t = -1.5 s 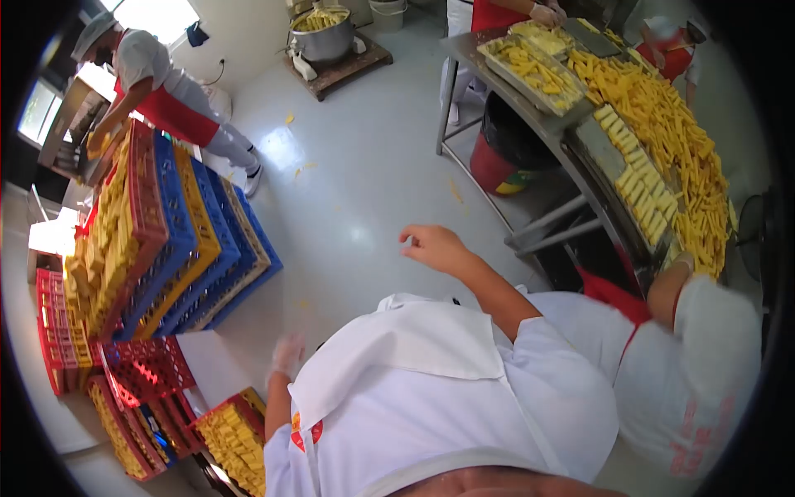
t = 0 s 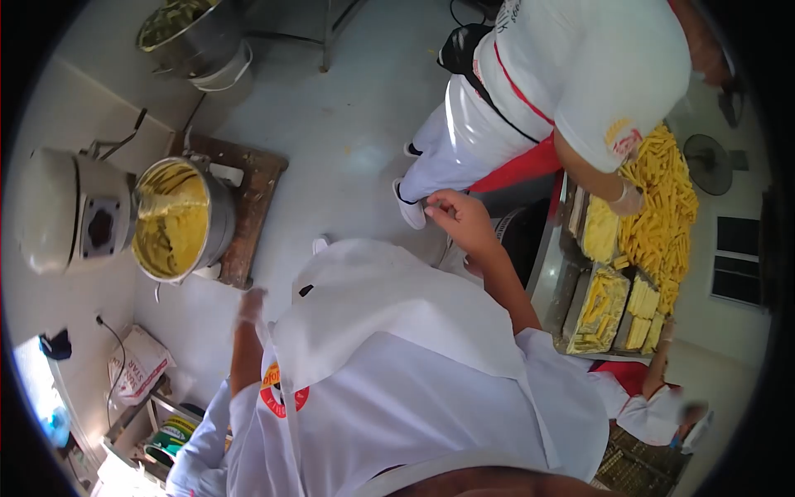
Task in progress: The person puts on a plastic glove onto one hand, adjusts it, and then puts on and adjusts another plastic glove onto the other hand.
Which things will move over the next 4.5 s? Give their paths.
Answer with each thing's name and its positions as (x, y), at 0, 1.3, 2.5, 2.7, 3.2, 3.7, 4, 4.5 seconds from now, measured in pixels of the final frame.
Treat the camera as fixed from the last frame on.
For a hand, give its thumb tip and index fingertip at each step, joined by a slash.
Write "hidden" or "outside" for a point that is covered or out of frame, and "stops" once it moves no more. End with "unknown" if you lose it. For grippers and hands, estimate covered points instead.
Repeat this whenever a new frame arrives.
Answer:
clear plastic glove: hidden hidden hidden hidden (459, 123) (461, 127) (456, 119) (466, 103)
left hand: (266, 291)/(266, 287) (302, 125)/(304, 128) (293, 139)/(293, 146) (292, 143)/(292, 151) (286, 146)/(286, 152) (288, 148)/(288, 153) (295, 152)/(295, 158) (293, 89)/(295, 98)
right hand: (429, 210)/(433, 199) (486, 104)/(490, 104) (492, 123)/(489, 107) (490, 123)/(489, 105) (476, 120)/(479, 106) (474, 121)/(481, 114) (471, 112)/(478, 108) (465, 107)/(473, 101)

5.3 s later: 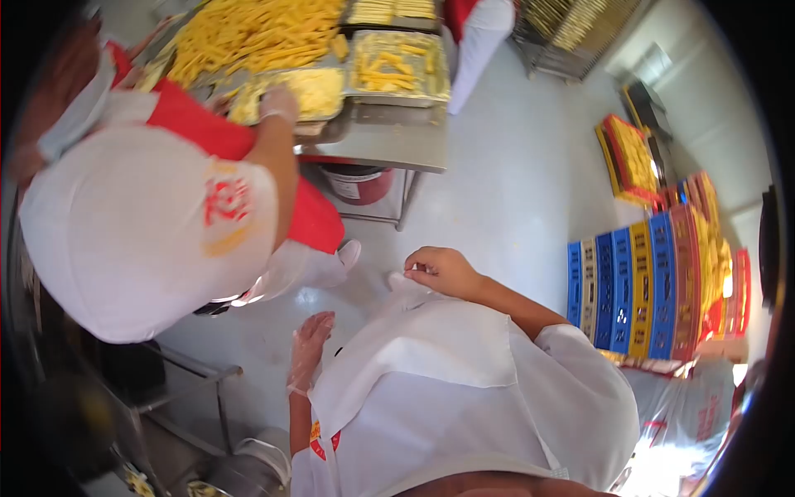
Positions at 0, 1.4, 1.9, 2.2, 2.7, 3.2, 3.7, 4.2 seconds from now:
clear plastic glove: (404, 282) (604, 67) (594, 36) (577, 17) outside outside outside hidden
left hand: (332, 320)/(335, 317) (597, 47)/(589, 49) (582, 21)/(577, 20) (564, 2)/(559, 3) outside outside outside outside
right hand: (411, 275)/(411, 270) (599, 62)/(606, 59) (593, 35)/(595, 32) (575, 14)/(576, 12) outside outside outside outside

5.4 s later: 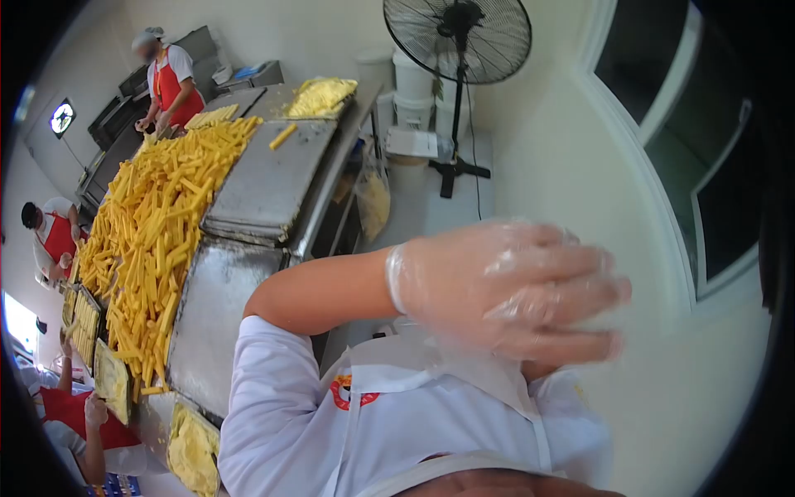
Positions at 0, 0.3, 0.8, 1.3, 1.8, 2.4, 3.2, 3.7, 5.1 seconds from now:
clear plastic glove: (453, 358) (405, 228) (366, 134) (380, 127) (348, 142) (354, 143) (329, 161) (315, 164) (358, 145)
left hand: (568, 326)/(592, 329) (488, 132)/(513, 85) (381, 16)/outside (325, 32)/(297, 23) (283, 57)/(275, 60) (280, 62)/(290, 71) (249, 93)/(262, 97) (230, 109)/(243, 112) (295, 78)/(301, 84)
right hand: (457, 227)/(460, 200) (413, 133)/(412, 116) (356, 98)/(349, 85) (340, 96)/(342, 107) (320, 119)/(317, 110) (323, 122)/(318, 115) (311, 141)/(300, 138) (304, 155)/(301, 146) (337, 128)/(331, 122)

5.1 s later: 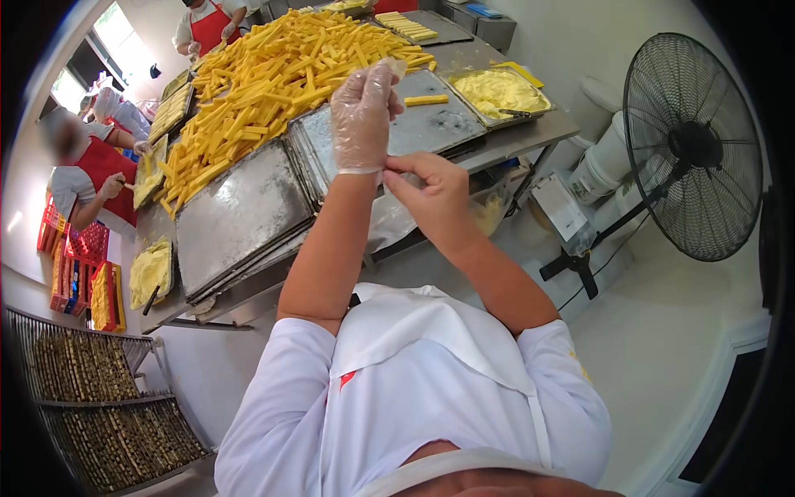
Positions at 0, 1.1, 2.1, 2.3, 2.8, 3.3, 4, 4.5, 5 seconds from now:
clear plastic glove: (393, 217) (403, 195) (442, 145) (458, 156) (459, 138) (456, 116) (435, 87) (463, 98) (397, 151)
left hand: (385, 67)/(397, 78) (396, 57)/(408, 65) (430, 143)/(429, 152) (434, 144)/(425, 154) (429, 118)/(420, 131) (438, 113)/(436, 99) (375, 35)/(369, 31) (468, 61)/(432, 17) (405, 130)/(399, 141)
right hand: (390, 175)/(390, 160) (407, 155)/(413, 150) (505, 119)/(492, 115) (491, 141)/(492, 121) (530, 130)/(523, 129) (497, 96)/(495, 101) (484, 87)/(487, 83) (496, 90)/(495, 54) (561, 59)/(557, 76)

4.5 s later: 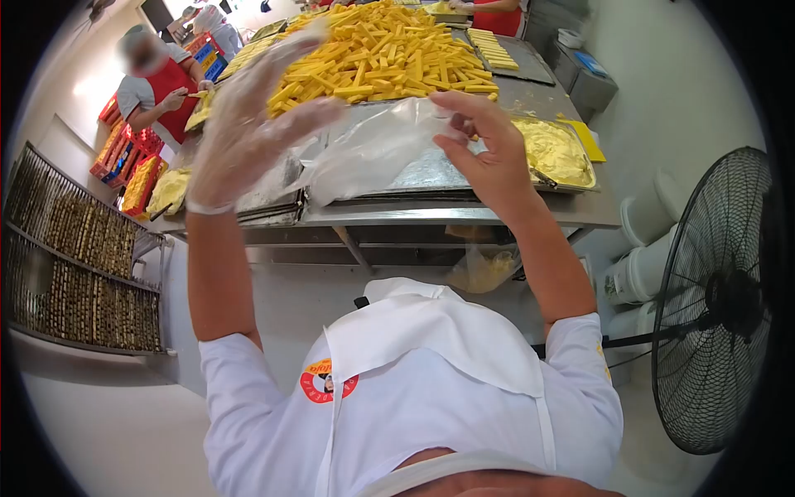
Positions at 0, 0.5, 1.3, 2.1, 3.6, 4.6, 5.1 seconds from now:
clear plastic glove: (376, 147) (318, 182) (352, 187) (319, 213) (334, 201) (344, 194) (354, 196)
left hand: (339, 110)/(326, 53) (331, 163)/(330, 171) (341, 162)/(348, 155) (325, 190)/(329, 183) (351, 190)/(349, 194) (357, 184)/(355, 192) (368, 179)/(366, 182)
right hand: (441, 143)/(439, 97) (578, 124)/(565, 146) (700, 236)/(727, 211) (702, 243)/(725, 217) (727, 205)/(743, 188) (723, 217)/(743, 206) (730, 229)/(751, 208)

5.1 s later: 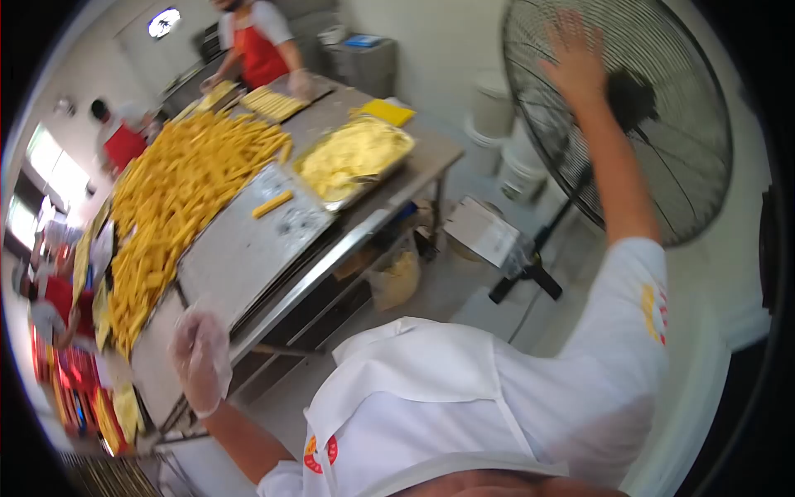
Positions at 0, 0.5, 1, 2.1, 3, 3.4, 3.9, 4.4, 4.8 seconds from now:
clear plastic glove: (211, 342) (214, 345) (216, 361) (219, 322) (210, 316) (220, 313) (235, 334) (242, 332) (244, 331)
left hand: (210, 322)/(210, 325) (210, 320)/(211, 325) (208, 345)/(208, 346) (217, 308)/(216, 305) (211, 301)/(214, 307) (219, 302)/(222, 305) (233, 329)/(235, 326) (246, 326)/(245, 327) (248, 326)/(246, 324)
right hand: (547, 63)/(553, 26) (427, 49)/(447, 57) (520, 53)/(432, 27) (544, 103)/(539, 67) (584, 116)/(600, 140) (596, 138)/(605, 155) (581, 161)/(567, 137) (588, 166)/(576, 159) (619, 121)/(627, 101)

